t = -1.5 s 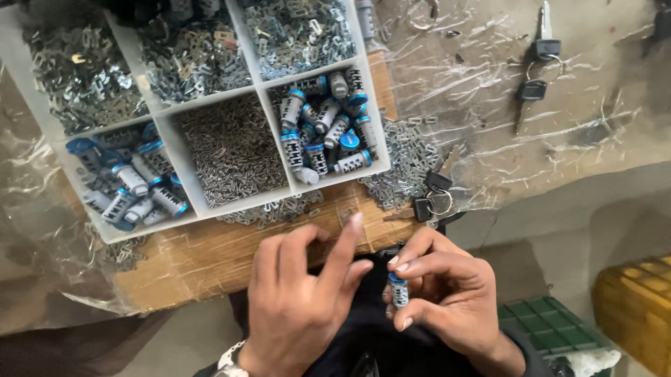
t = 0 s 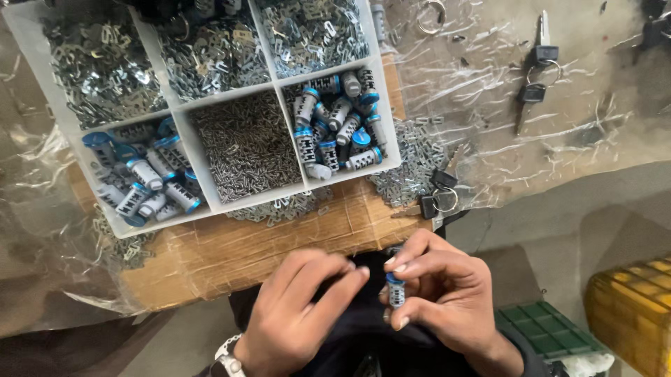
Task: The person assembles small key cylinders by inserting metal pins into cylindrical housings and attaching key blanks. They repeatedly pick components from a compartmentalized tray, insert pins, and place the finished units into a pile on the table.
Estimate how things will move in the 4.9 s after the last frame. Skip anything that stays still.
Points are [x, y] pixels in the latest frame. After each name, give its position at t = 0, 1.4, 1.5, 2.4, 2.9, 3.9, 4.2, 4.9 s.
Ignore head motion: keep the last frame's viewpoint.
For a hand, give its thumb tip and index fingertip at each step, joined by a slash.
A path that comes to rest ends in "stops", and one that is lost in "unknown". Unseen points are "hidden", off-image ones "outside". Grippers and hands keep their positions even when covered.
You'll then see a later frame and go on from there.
grey lock cylinder with blue cap: [396, 290] [432, 283] [486, 248] [304, 270] [347, 275] hidden hidden hidden
pair of black-headed keys on a ring: [437, 194] [437, 194] [437, 194] [216, 293] [280, 294] hidden hidden hidden
grey lock cylinder with blue cap: hidden hidden hidden hidden hidden [349, 102] [298, 116] [269, 118]
left hand: [346, 287]/[355, 259] [409, 293]/[408, 267] [421, 246]/[423, 218] [264, 288]/[250, 267] [356, 286]/[330, 262] [269, 153]/[259, 137] [255, 167]/[252, 140] [219, 183]/[216, 157]
right hand: [393, 312]/[398, 272] [442, 307]/[437, 269] [500, 261]/[491, 232] [302, 275]/[306, 259] [336, 281]/[344, 263] [373, 89]/[363, 78] [329, 144]/[337, 115] [273, 123]/[258, 106]

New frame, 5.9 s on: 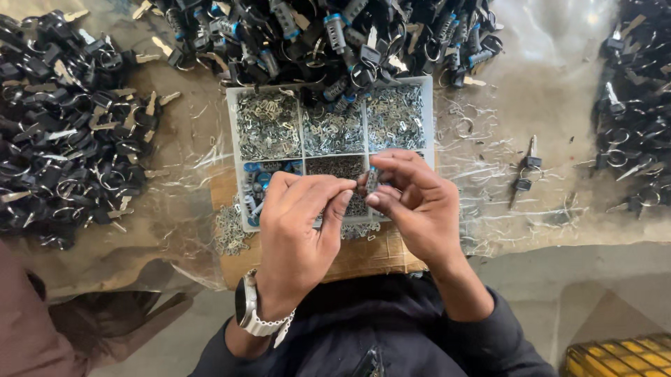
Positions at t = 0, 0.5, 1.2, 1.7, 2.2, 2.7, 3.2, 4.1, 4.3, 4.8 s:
grey lock cylinder with blue cap: [371, 180] [362, 191] [366, 188] [362, 189] [361, 194] [360, 192] [365, 182] [361, 189] stops
left hand: [350, 193]/[349, 182] [360, 197]/[353, 188] [351, 192]/[346, 179] [347, 190]/[339, 180] [350, 188]/[336, 182] [357, 195]/[337, 189] [339, 198]/[344, 179] [353, 186]/[342, 175] [351, 189]/[338, 184] [352, 190]/[335, 192]
right hand: [372, 195]/[374, 161] [368, 203]/[370, 185] [370, 201]/[373, 177] [368, 202]/[373, 177] [359, 209]/[374, 188] [357, 205]/[369, 187] [366, 198]/[371, 169] [363, 203]/[370, 179] stops

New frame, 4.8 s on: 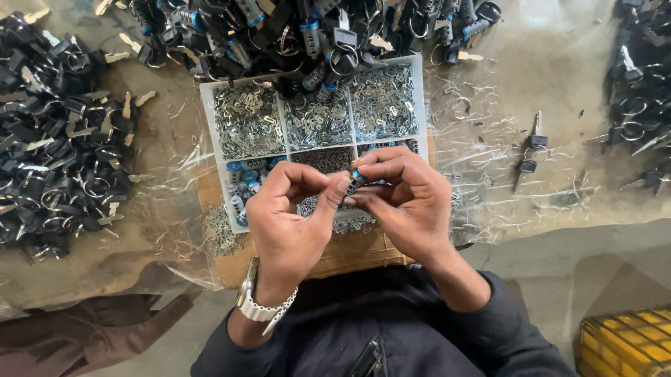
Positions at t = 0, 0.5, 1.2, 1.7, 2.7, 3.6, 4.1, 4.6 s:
grey lock cylinder with blue cap: [354, 182] [360, 167] [356, 181] [357, 172] [356, 181] [372, 185] [458, 294] [479, 281]
left hand: [344, 182]/[326, 184] [332, 179]/[330, 168] [351, 181]/[327, 179] [339, 184]/[338, 163] [342, 180]/[328, 173] [313, 177]/[303, 175] [510, 152]/[494, 151] [405, 318]/[413, 309]
right hand: [356, 193]/[364, 172] [362, 183]/[364, 152] [351, 194]/[364, 176] [360, 186]/[365, 157] [356, 194]/[366, 170] [376, 206]/[389, 164] [448, 306]/[468, 284] [471, 297]/[491, 274]

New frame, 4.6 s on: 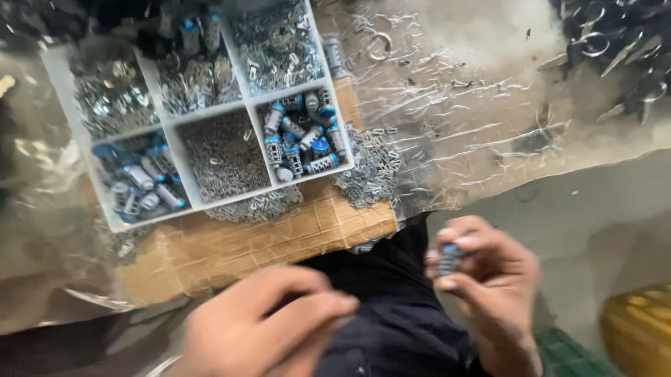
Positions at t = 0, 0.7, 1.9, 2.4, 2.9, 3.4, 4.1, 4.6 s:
grey lock cylinder with blue cap: [449, 260] [439, 212] [326, 326] [364, 297] [345, 303] [333, 293] [350, 298] [352, 295]
left hand: [347, 313]/[351, 300] [303, 265]/[301, 253] [303, 328]/[300, 311] [303, 265]/[289, 231] [303, 270]/[292, 237] [286, 303]/[278, 293] [293, 282]/[281, 262] [332, 307]/[330, 291]
right hand: [443, 280]/[461, 248] [431, 235]/[451, 198] [328, 338]/[315, 302] [366, 317]/[363, 273] [346, 318]/[342, 281] [338, 310]/[332, 271] [350, 316]/[346, 278] [355, 314]/[354, 275]

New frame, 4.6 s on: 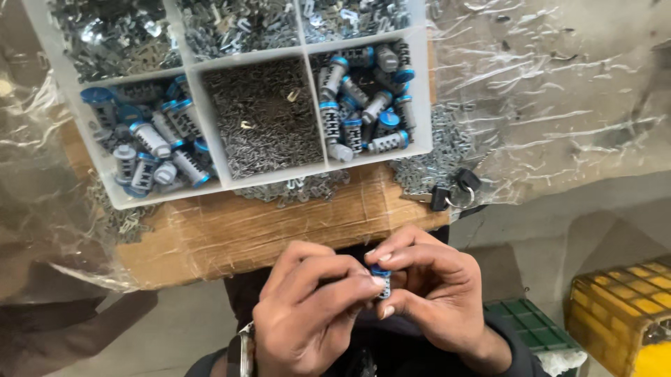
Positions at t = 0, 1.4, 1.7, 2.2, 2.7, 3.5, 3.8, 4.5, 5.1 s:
grey lock cylinder with blue cap: [382, 283] [425, 285] [416, 292] [410, 293] [387, 274] [332, 307] [319, 315] [355, 285] [352, 279]
left hand: [364, 297]/[368, 284] [373, 239]/[375, 207] [369, 247]/[378, 202] [391, 240]/[374, 180] [339, 269]/[330, 265] [318, 326]/[311, 288] [305, 334]/[294, 327] [224, 239]/[172, 209] [302, 306]/[305, 298]
right hand: [382, 303]/[386, 262] [419, 303]/[427, 263] [412, 311]/[419, 270] [404, 312]/[415, 273] [384, 295]/[393, 251] [342, 322]/[331, 293] [326, 326]/[311, 304] [360, 308]/[349, 265] [355, 300]/[352, 261]

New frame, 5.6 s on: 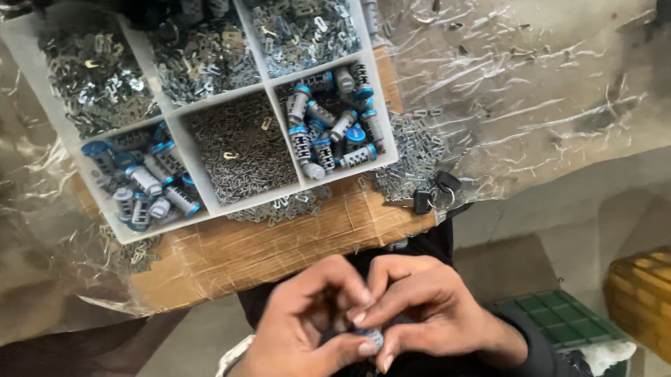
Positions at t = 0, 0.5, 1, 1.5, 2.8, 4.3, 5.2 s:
grey lock cylinder with blue cap: [371, 336] [398, 281] [370, 280] [368, 307] hidden hidden hidden
left hand: [375, 331]/[362, 304] [344, 273]/[348, 255] [289, 291]/[295, 284] [353, 317]/[363, 304] unknown
right hand: [385, 353]/[371, 325] [398, 298]/[397, 260] [371, 299]/[368, 261] [372, 320]/[361, 290] [345, 139]/[311, 119] [313, 173]/[313, 126] [309, 163]/[304, 121]

